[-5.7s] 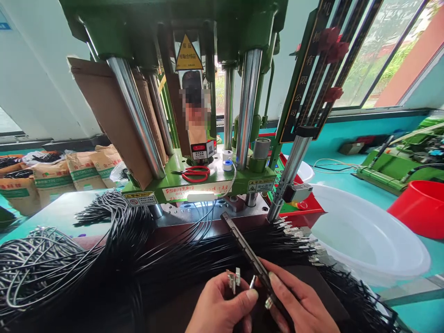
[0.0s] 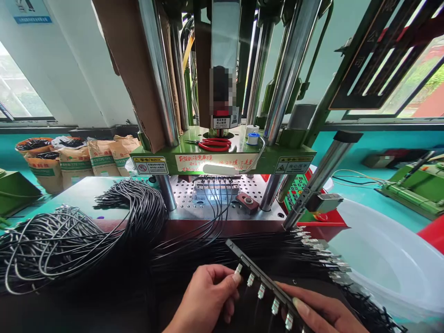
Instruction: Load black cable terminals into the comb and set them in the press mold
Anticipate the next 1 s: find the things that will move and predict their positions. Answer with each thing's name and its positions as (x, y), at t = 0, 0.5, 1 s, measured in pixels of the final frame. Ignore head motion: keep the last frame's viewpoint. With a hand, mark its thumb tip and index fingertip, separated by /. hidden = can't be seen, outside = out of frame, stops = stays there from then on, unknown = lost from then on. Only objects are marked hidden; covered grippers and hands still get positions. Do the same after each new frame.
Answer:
black cables with metal terminals: (261, 298) (257, 302) (266, 262)
left hand: (242, 272)/(239, 286) (242, 273)/(238, 290) (217, 219)/(215, 220)

